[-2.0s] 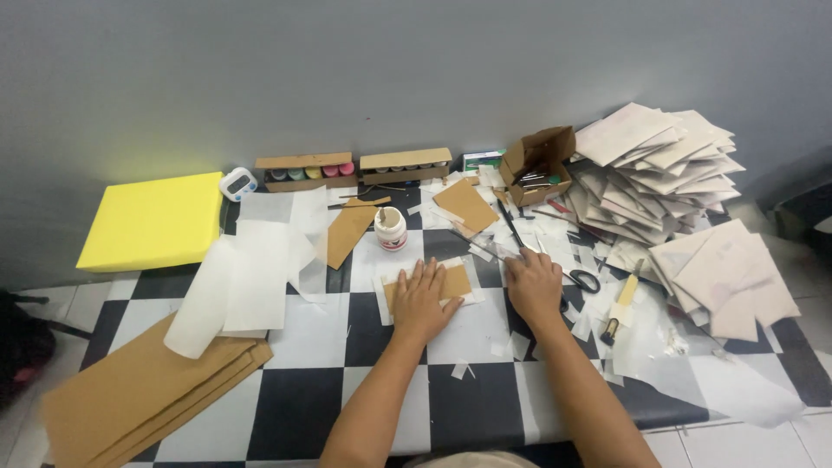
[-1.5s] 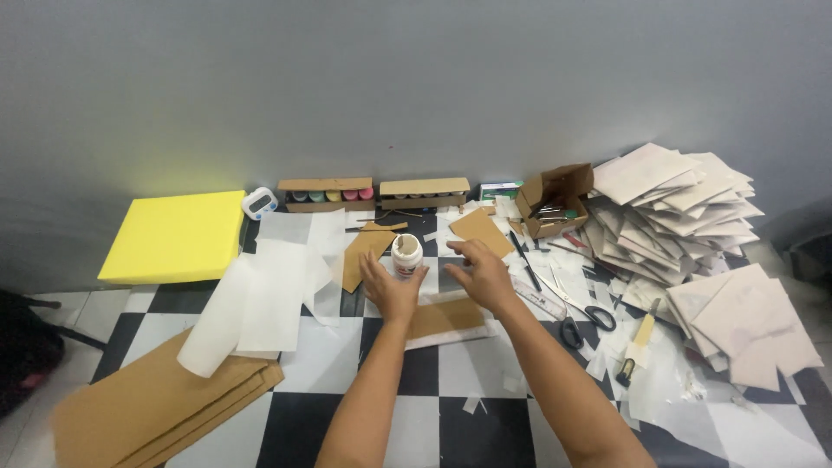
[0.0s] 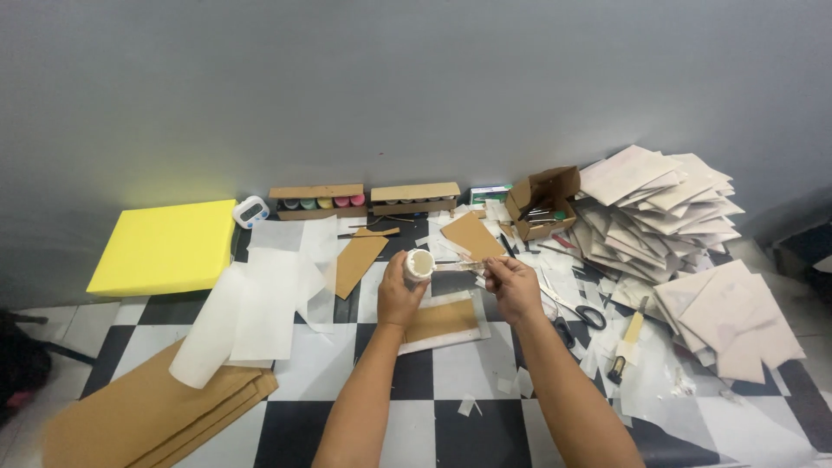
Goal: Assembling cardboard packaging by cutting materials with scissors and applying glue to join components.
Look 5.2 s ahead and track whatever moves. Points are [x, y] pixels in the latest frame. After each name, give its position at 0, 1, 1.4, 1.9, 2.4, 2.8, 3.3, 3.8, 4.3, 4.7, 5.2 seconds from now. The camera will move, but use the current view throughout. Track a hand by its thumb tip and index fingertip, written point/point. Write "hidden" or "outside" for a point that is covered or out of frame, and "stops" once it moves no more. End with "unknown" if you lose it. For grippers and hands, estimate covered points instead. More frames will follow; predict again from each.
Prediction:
flat glue spreader stick: [460, 266] [486, 281] [502, 298] [497, 299] [495, 298] [496, 307] [493, 308] [495, 320] [496, 323] [495, 323] [500, 306]
cardboard rectangle on white paper backing: [437, 321] [437, 321] [435, 322] [432, 327] [432, 328] [430, 328] [428, 328] [428, 328] [428, 328] [428, 328] [444, 344]
left hand: [426, 281]/[405, 255] [423, 285]/[400, 254] [449, 307]/[447, 298] [467, 335]/[455, 305] [466, 335]/[454, 305] [465, 334]/[453, 305] [463, 330]/[448, 303] [464, 331]/[448, 304] [464, 330]/[448, 303] [464, 331]/[448, 304] [467, 352]/[476, 341]
right hand: [486, 261]/[484, 259] [516, 278]/[511, 277] [527, 292]/[526, 289] [519, 288]/[519, 281] [515, 291]/[513, 283] [515, 294]/[513, 286] [512, 300]/[509, 291] [509, 307]/[508, 303] [511, 310]/[508, 305] [511, 309]/[508, 304] [522, 300]/[525, 294]

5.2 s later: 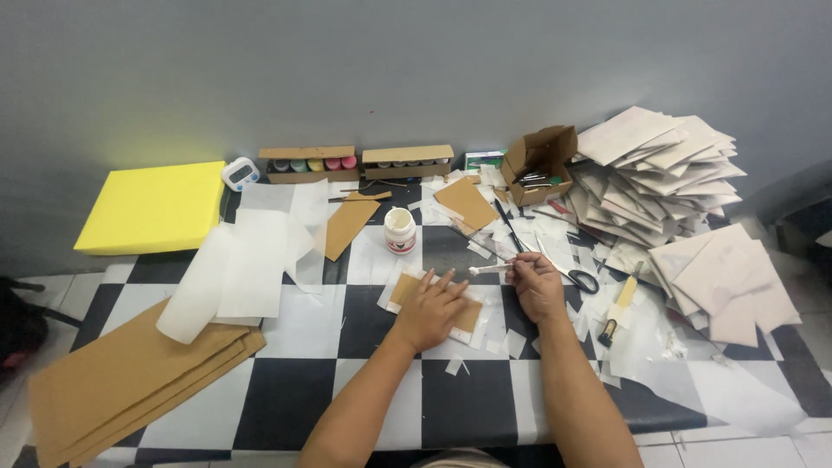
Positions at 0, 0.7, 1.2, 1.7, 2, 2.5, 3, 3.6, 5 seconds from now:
flat glue spreader stick: [493, 268] [482, 266] [471, 273] [480, 286] [470, 269] [480, 288] [432, 225] [437, 213] [468, 268]
cardboard rectangle on white paper backing: [435, 304] [426, 328] [410, 304] [409, 304] [409, 304] [409, 305] [413, 304] stops
left hand: [457, 312]/[467, 302] [452, 316]/[415, 286] [440, 295]/[433, 272] [440, 295]/[434, 272] [441, 296]/[435, 272] [441, 297]/[434, 273] [420, 248]/[369, 224] [418, 242]/[389, 219] [445, 290]/[426, 264]
right hand: [515, 262]/[519, 256] [502, 267]/[504, 260] [489, 273]/[486, 266] [500, 273]/[494, 267] [490, 270]/[486, 264] [499, 273]/[496, 267] [444, 230]/[446, 225] [446, 220]/[443, 213] [485, 277]/[479, 268]

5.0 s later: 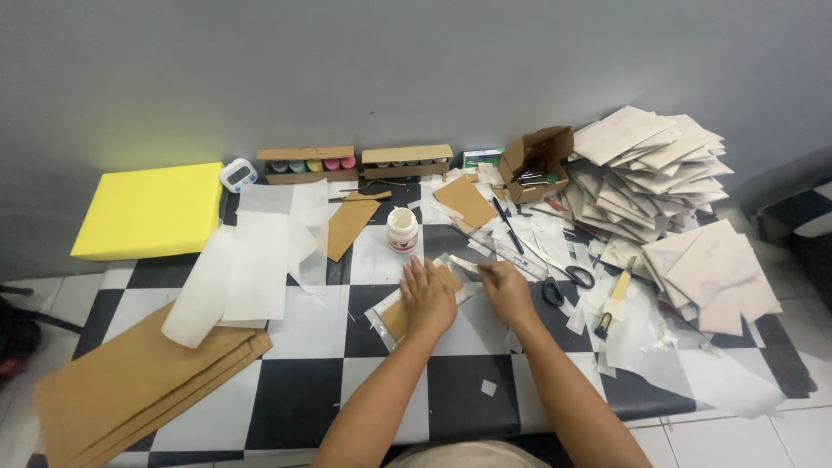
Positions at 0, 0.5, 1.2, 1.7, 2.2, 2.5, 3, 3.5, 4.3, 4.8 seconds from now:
flat glue spreader stick: [468, 265] [460, 265] [486, 287] [458, 263] [490, 288] [468, 266] [466, 265] [474, 281] [473, 307] [483, 304]
left hand: [448, 288]/[427, 262] [462, 295]/[445, 268] [460, 291]/[442, 268] [460, 294]/[442, 269] [461, 294]/[443, 269] [463, 299]/[449, 271] [443, 307]/[444, 275] stops
right hand: [485, 274]/[479, 265] [474, 279]/[472, 270] [508, 305]/[500, 295] [481, 274]/[470, 266] [509, 298]/[501, 292] [487, 275]/[482, 268] [485, 265]/[478, 262] [486, 276]/[481, 275] [499, 312]/[494, 310] [502, 317]/[495, 314]

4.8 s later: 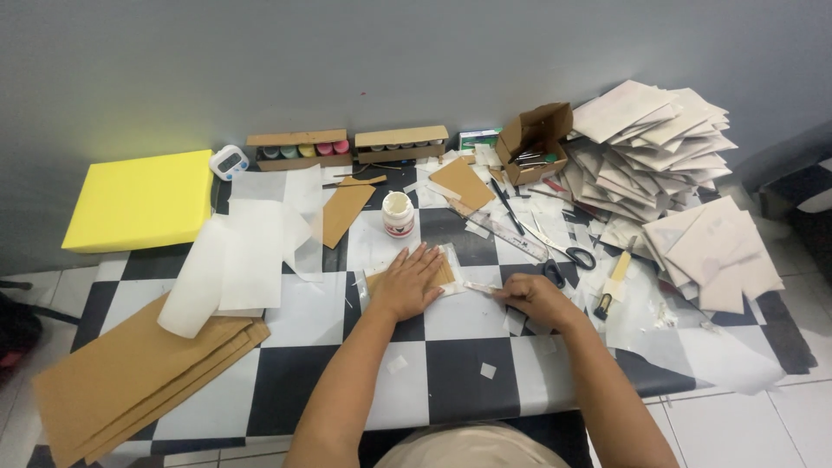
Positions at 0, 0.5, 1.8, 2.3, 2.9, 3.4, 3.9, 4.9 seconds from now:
flat glue spreader stick: [482, 289] [477, 260] [477, 249] [443, 242] [441, 240] [467, 256] [454, 251] [473, 260]
left hand: [444, 290]/[442, 258] [457, 272]/[434, 252] stops
right hand: [502, 301]/[495, 298] [497, 277]/[494, 264] [503, 265]/[493, 257] [469, 257]/[456, 250] [465, 256]/[452, 252] [496, 274]/[479, 267] [482, 266]/[468, 257] [505, 280]/[487, 269]

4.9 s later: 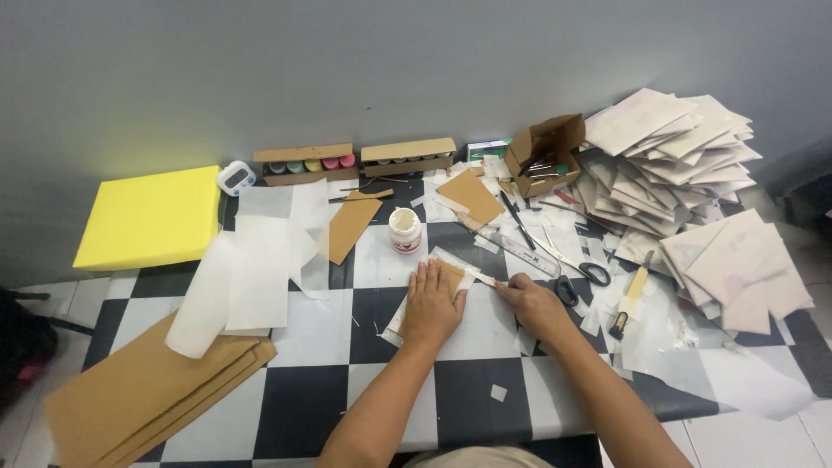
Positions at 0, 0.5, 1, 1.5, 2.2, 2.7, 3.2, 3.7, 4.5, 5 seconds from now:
flat glue spreader stick: [482, 277] [446, 255] [487, 278] [529, 276] [516, 283] [502, 277] [513, 294] [494, 267] [515, 295] [513, 290]
cardboard rectangle on white paper backing: [429, 300] [428, 300] [427, 300] [435, 310] [448, 299] [454, 296] [453, 296] [452, 295] [450, 294] [445, 288]
left hand: [465, 290]/[443, 269] [463, 292]/[443, 269] [464, 290]/[443, 269] [438, 279]/[441, 263] [474, 297]/[482, 281] [489, 301]/[480, 271] [489, 296]/[477, 266] [489, 295]/[476, 266] [487, 297]/[479, 267] [477, 296]/[482, 267]
right hand: [516, 298]/[497, 286] [476, 270]/[458, 263] [521, 295]/[506, 292] [539, 288]/[535, 274] [539, 288]/[532, 281] [520, 298]/[518, 285] [533, 321]/[527, 310] [510, 290]/[505, 280] [540, 314]/[531, 304] [540, 299]/[529, 293]

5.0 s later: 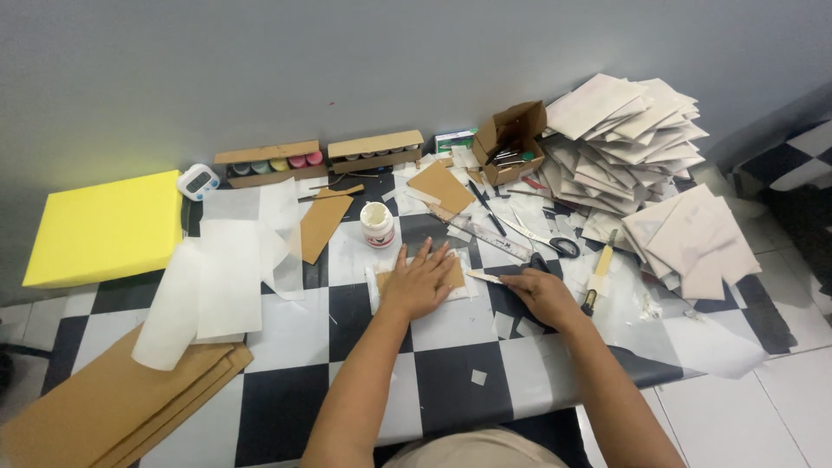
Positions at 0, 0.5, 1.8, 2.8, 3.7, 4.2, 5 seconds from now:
flat glue spreader stick: [486, 277] [488, 294] [476, 269] [464, 256] [375, 213] stops
clear plastic ruler: [482, 231] [482, 231] [482, 231] [482, 231] [482, 231] [477, 235] [481, 254]
left hand: [451, 285]/[455, 257] [451, 288]/[453, 257] [451, 284]/[448, 254] [456, 282]/[444, 253] [446, 291]/[438, 262] [443, 286]/[438, 256] [444, 283]/[437, 255]
right hand: [512, 284]/[502, 279] [514, 300]/[505, 294] [490, 286]/[487, 282] [484, 279]/[476, 273] [399, 201]/[391, 176] [483, 236]/[481, 226] [505, 277]/[502, 270]

